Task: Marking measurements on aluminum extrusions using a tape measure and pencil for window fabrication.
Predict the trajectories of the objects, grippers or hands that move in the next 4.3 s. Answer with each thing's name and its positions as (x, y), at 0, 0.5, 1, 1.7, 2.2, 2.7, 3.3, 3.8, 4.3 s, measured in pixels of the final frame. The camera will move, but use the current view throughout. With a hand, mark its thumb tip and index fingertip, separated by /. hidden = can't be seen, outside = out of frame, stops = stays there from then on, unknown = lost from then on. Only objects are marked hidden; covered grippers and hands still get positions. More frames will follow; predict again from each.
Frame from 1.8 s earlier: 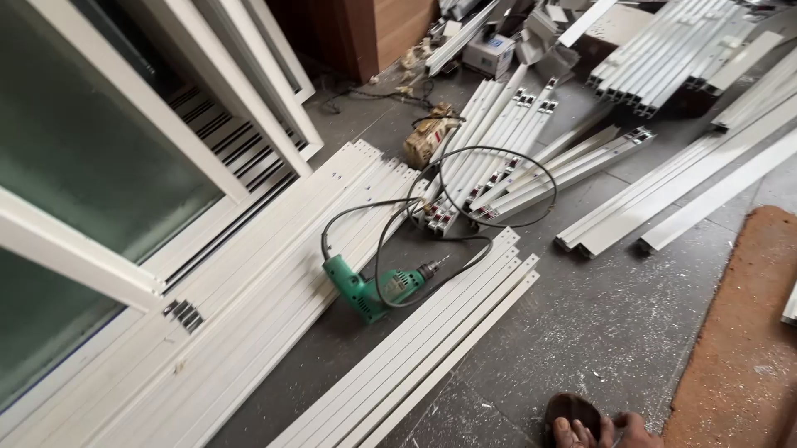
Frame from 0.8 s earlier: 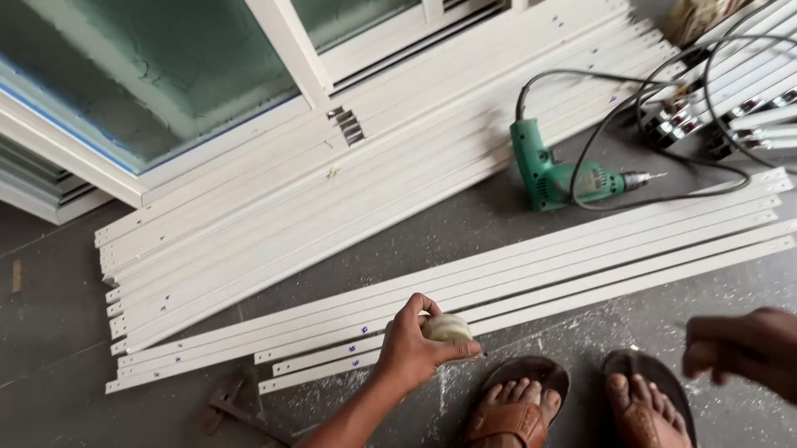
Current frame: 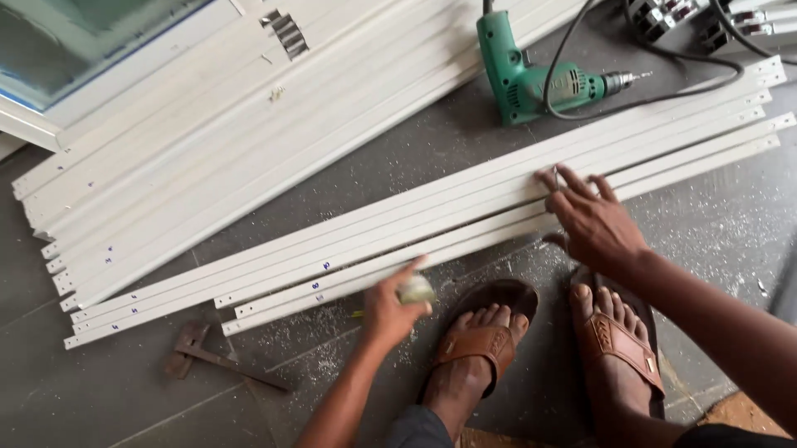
round tape measure: (415, 290) (400, 290) (482, 299) (315, 307) (351, 303) (345, 301) (345, 293) stops
thin marking pen: (543, 250) (550, 263) (556, 276) outside outside (786, 174) (631, 243) stops
white aluminum extrusion marked 6: (501, 235) (496, 233) (483, 232) stops
white aluminum extrusion marked 8: (511, 218) (502, 220) (487, 218) stops
left hand: (435, 311)/(425, 257) (415, 299)/(392, 257) (497, 310)/(476, 277) (321, 311)/(306, 301) (369, 298)/(359, 287) (357, 298)/(345, 289) (362, 287)/(353, 283) stops
right hand: (538, 246)/(540, 213) (523, 232)/(538, 214) (502, 276)/(513, 272) (759, 145)/(790, 136) (763, 154)/(785, 148) (749, 163)/(766, 153) (607, 231)/(612, 226) stops

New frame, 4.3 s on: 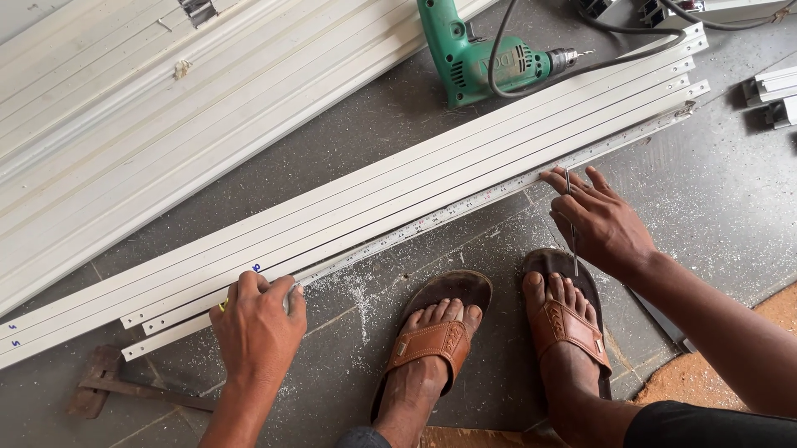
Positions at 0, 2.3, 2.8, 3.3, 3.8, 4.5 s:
round tape measure: (276, 304) (137, 371) (139, 368) (143, 364) (138, 363) (135, 366)
thin marking pen: (572, 224) hidden hidden hidden hidden (533, 239)
left hand: (297, 295)/(287, 291) (163, 358)/(162, 354) (163, 359)/(164, 348) (165, 358)/(165, 346) (155, 360)/(150, 351) (155, 358)/(150, 349)

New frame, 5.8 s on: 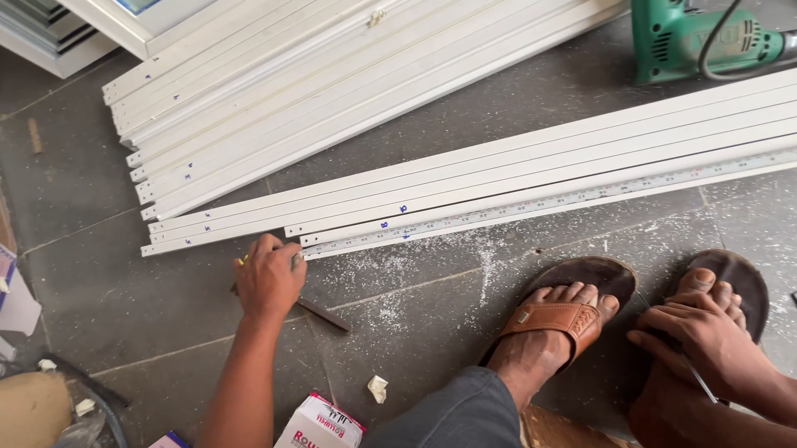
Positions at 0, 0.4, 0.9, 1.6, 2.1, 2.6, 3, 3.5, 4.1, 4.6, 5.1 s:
thin marking pen: (697, 376) (692, 372) (696, 371) (627, 292) hidden hidden hidden (565, 247) (564, 249) (565, 248) (606, 283)
right hand: (637, 346)/(644, 330) (641, 343)/(645, 329) (639, 341)/(647, 330) (603, 290)/(598, 271) (599, 311)/(575, 274) (597, 309)/(576, 273) (580, 299)/(569, 243) (564, 298)/(549, 235) (564, 299)/(547, 239) (569, 301)/(550, 241) (580, 297)/(581, 230)

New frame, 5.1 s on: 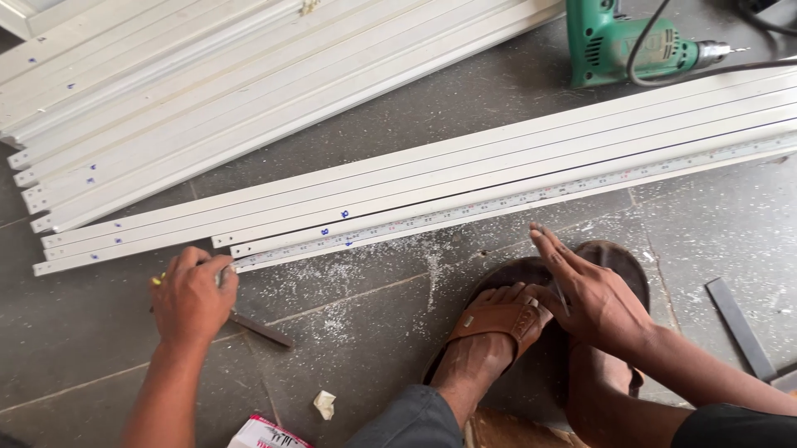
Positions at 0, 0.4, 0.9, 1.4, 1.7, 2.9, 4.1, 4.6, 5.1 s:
thin marking pen: (555, 281) (572, 249) (562, 252) (560, 250) (559, 249) (559, 250) (552, 255) stops
right hand: (531, 296)/(530, 229) (550, 280)/(570, 218) (542, 286)/(550, 224) (546, 286)/(548, 222) (544, 287)/(546, 222) (547, 289)/(547, 223) (540, 292)/(538, 228) stops

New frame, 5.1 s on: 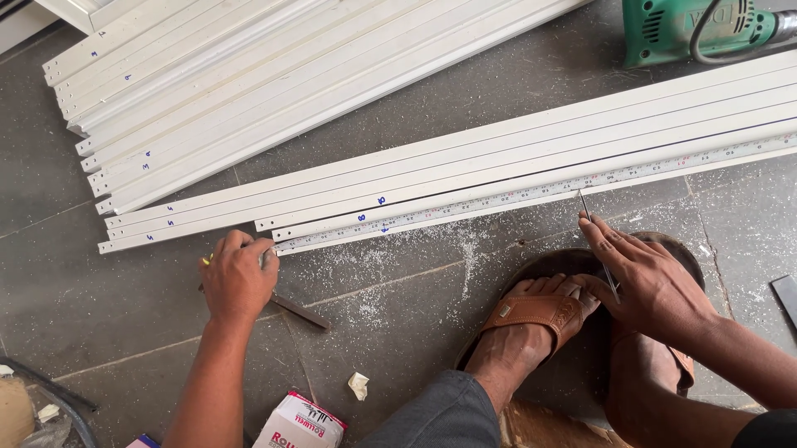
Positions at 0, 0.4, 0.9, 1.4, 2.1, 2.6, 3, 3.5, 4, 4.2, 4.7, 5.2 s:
thin marking pen: (599, 246) (600, 246) (600, 245) (600, 246) (599, 245) (595, 246) (595, 246) (693, 253) (660, 193) (656, 192) (649, 199) (646, 201)
right hand: (581, 285)/(583, 218) (583, 285)/(585, 218) (583, 284)/(585, 217) (583, 284)/(585, 219) (579, 282)/(582, 216) (576, 282)/(579, 217) (576, 281)/(579, 216) (624, 215)/(611, 207) (589, 200)/(595, 198) (587, 200)/(595, 201) (585, 198)/(589, 198) (583, 200)/(589, 202)

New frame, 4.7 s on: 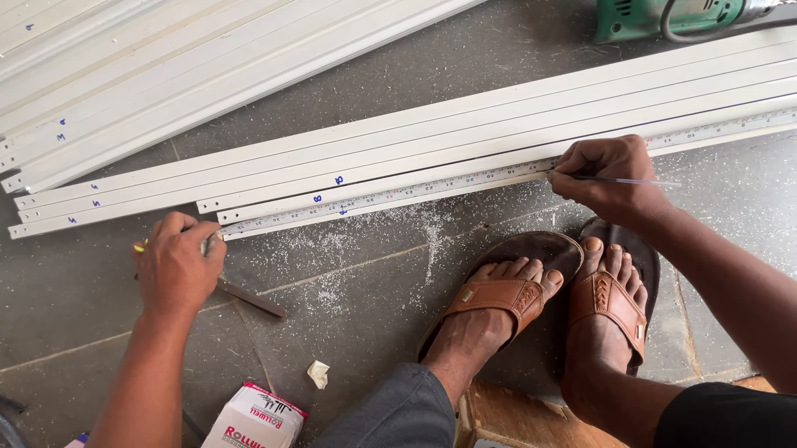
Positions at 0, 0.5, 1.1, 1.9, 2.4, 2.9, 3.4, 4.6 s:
round tape measure: (199, 245) (201, 245) (201, 245) (204, 247) (203, 249) (203, 249) (203, 249) (407, 288)
thin marking pen: (616, 180) (614, 182) (612, 180) (612, 175) (610, 175) (612, 174) (611, 177) (594, 312)
left hand: (217, 241)/(216, 233) (219, 242)/(216, 235) (219, 242)/(217, 234) (220, 244)/(218, 235) (222, 247)/(220, 235) (220, 245)/(221, 238) (220, 246)/(219, 238) (428, 280)/(413, 280)
right hand: (554, 178)/(558, 179) (552, 181)/(557, 183) (551, 181)/(557, 184) (551, 181)/(557, 185) (552, 182)/(558, 184) (549, 184)/(554, 185) (552, 183)/(558, 185) (527, 295)/(507, 294)

